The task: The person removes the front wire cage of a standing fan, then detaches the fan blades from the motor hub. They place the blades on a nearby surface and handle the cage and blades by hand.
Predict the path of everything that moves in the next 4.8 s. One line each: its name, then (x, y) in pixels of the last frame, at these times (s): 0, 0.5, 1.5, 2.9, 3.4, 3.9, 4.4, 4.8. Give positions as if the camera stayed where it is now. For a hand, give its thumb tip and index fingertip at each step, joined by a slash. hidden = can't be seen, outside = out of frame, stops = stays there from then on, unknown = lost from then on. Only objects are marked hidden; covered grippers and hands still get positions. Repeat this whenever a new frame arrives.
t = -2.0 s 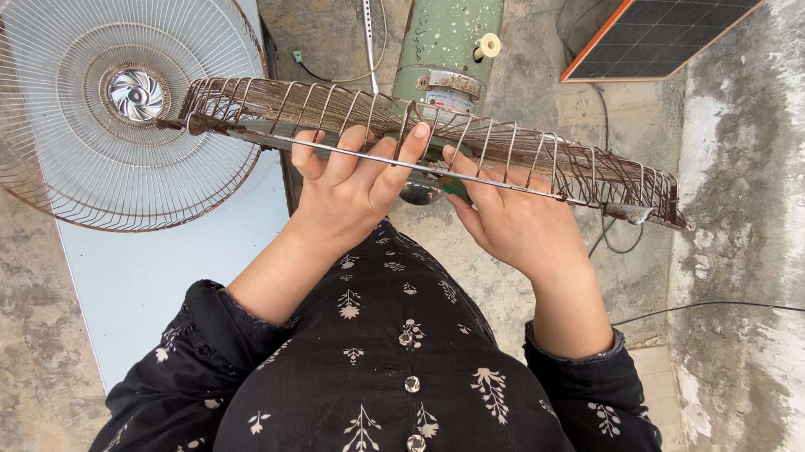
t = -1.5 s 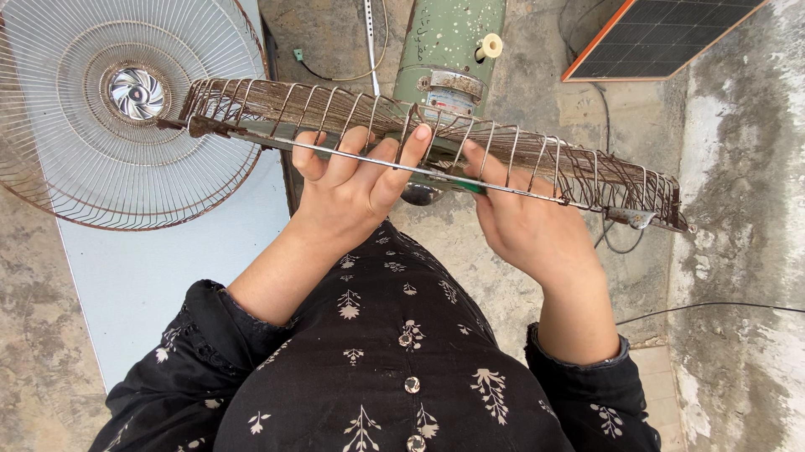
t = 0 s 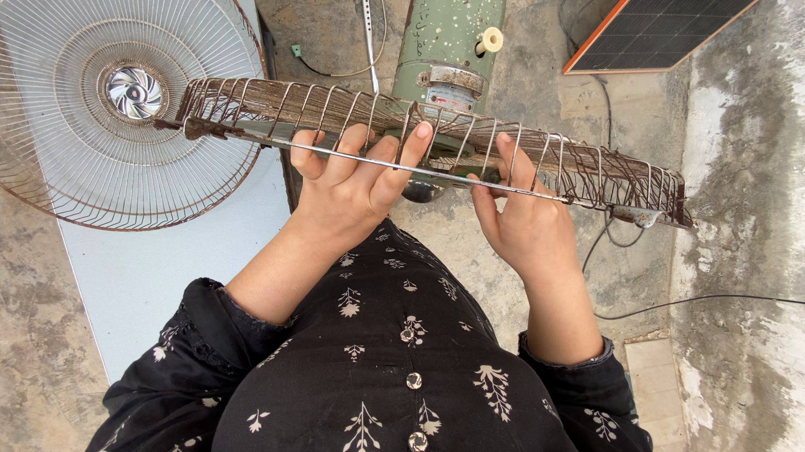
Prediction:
right hand: (475, 183)/(510, 135) (472, 192)/(489, 151) (466, 201)/(458, 147) (457, 202)/(484, 143) (466, 191)/(505, 141) (467, 197)/(486, 149) (468, 199)/(496, 141) (472, 196)/(499, 142)

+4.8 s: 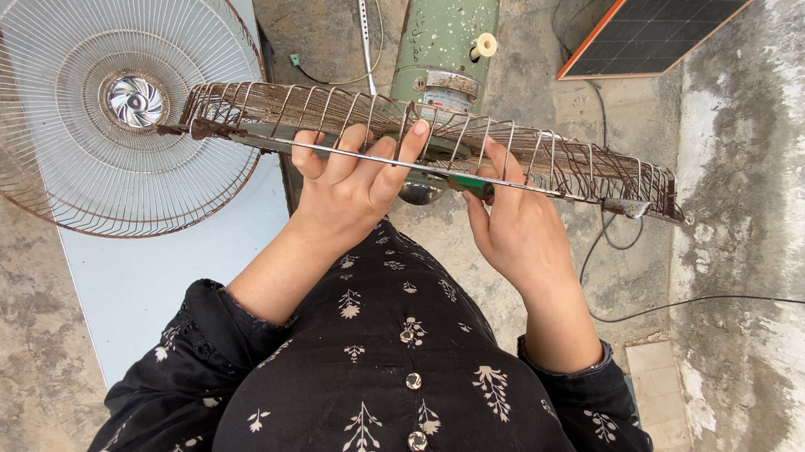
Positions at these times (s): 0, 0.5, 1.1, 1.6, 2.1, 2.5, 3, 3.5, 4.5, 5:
right hand: (470, 195)/(495, 142) (468, 197)/(487, 137) (467, 193)/(491, 145) (466, 193)/(488, 145) (462, 192)/(484, 152) (457, 194)/(469, 151) (464, 187)/(472, 160) (455, 191)/(466, 166) (458, 193)/(471, 166) (474, 188)/(480, 161)

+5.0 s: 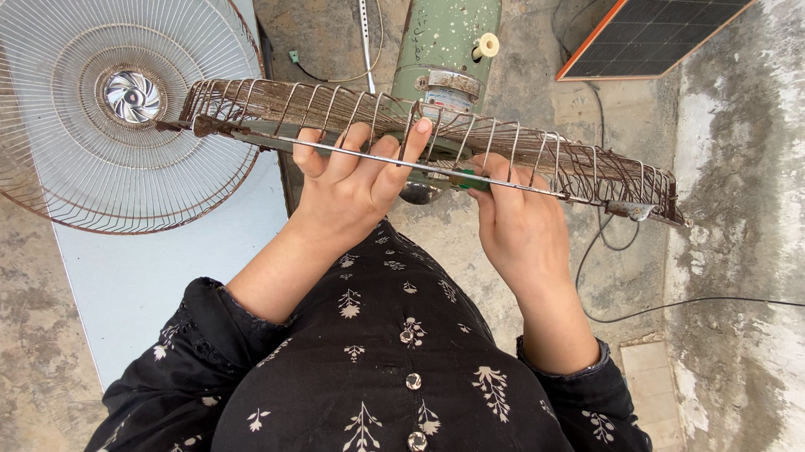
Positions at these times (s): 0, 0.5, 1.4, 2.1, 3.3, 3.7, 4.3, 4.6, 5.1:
right hand: (476, 187)/(482, 160) (475, 184)/(482, 161) (470, 186)/(480, 158) (476, 185)/(482, 163) (485, 184)/(493, 157) (473, 185)/(478, 157) (473, 190)/(468, 153) (486, 186)/(468, 154) (471, 186)/(464, 148)

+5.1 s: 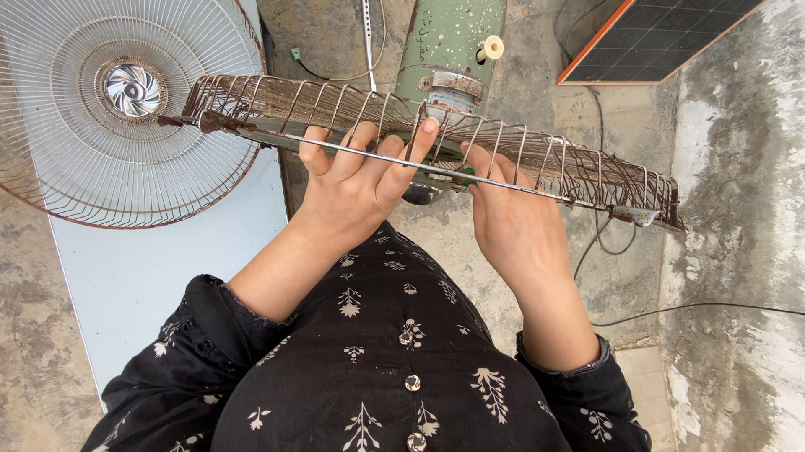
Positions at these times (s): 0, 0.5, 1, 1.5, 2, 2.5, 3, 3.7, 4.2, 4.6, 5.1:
left hand: (387, 159)/(422, 126) (393, 159)/(421, 127) (389, 160)/(421, 125) (388, 161)/(420, 127) (386, 160)/(419, 126) (390, 163)/(422, 127) (390, 163)/(422, 127) (389, 160)/(419, 128) (389, 167)/(419, 127) (385, 177)/(413, 143) (403, 190)/(412, 146)
right hand: (475, 187)/(469, 149) (489, 203)/(443, 163) (487, 202)/(447, 164) (466, 203)/(452, 149) (486, 197)/(453, 148) (461, 200)/(455, 146) (491, 202)/(451, 148) (500, 201)/(465, 145) (498, 201)/(465, 149) (499, 203)/(469, 157) (502, 208)/(474, 161)

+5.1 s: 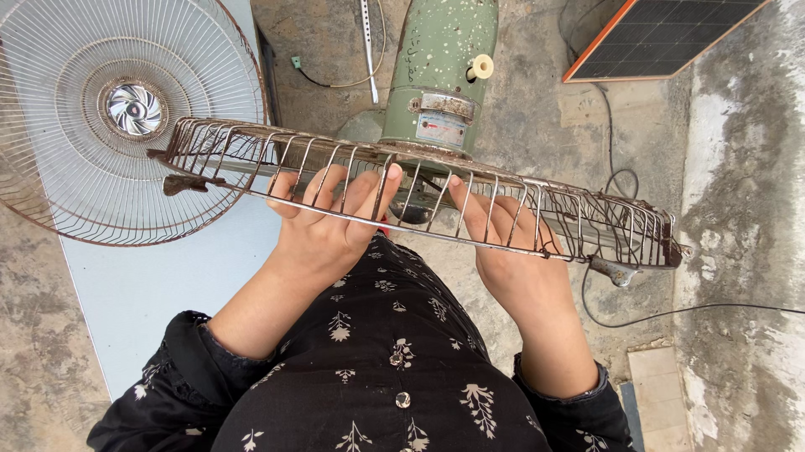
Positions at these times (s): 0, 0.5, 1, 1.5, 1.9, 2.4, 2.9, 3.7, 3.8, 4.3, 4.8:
green-handled screwdriver: (448, 196) (459, 203) (469, 239) (399, 290) (330, 308) (191, 358) (131, 436) (192, 408) (193, 406) (189, 415) (189, 421)
left hand: (390, 207)/(394, 166) (369, 194)/(391, 165) (361, 208)/(378, 197) (318, 263)/(325, 271) (295, 288)/(283, 303) (217, 363)/(121, 362) (173, 414)/(139, 410) (212, 413)/(160, 410) (211, 411)/(161, 409) (224, 410)/(162, 413) (297, 334)/(304, 301)
right hand: (489, 223)/(458, 178) (503, 236)/(476, 193) (493, 259)/(510, 253) (434, 305)/(452, 319) (384, 308)/(377, 321) (261, 362)/(227, 364) (177, 449)/outside (306, 349)/(268, 323) (311, 342)/(272, 318) (323, 332)/(290, 304) (363, 283)/(338, 260)

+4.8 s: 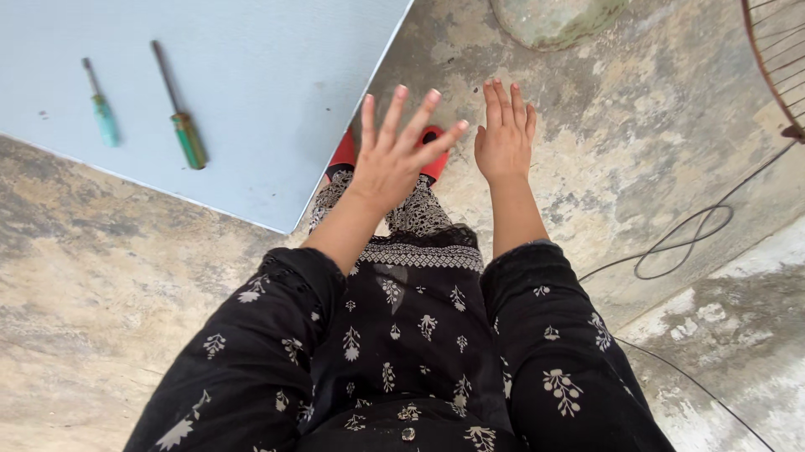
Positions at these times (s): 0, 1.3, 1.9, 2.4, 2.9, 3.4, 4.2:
small dark screw: hidden (466, 76) (442, 73) (307, 142) (287, 143) (289, 179) hidden
left hand: (400, 142)/(463, 124) (413, 68)/(465, 39) (406, 169)/(430, 135) (312, 199)/(299, 172) (282, 205)/(273, 180) (295, 238)/(274, 211) (434, 371)/(448, 424)
right hand: (483, 131)/(489, 83) (475, 80)/(485, 46) (452, 85)/(476, 63) (330, 145)/(320, 120) (318, 136)/(300, 111) (351, 184)/(351, 163) (589, 399)/(624, 441)

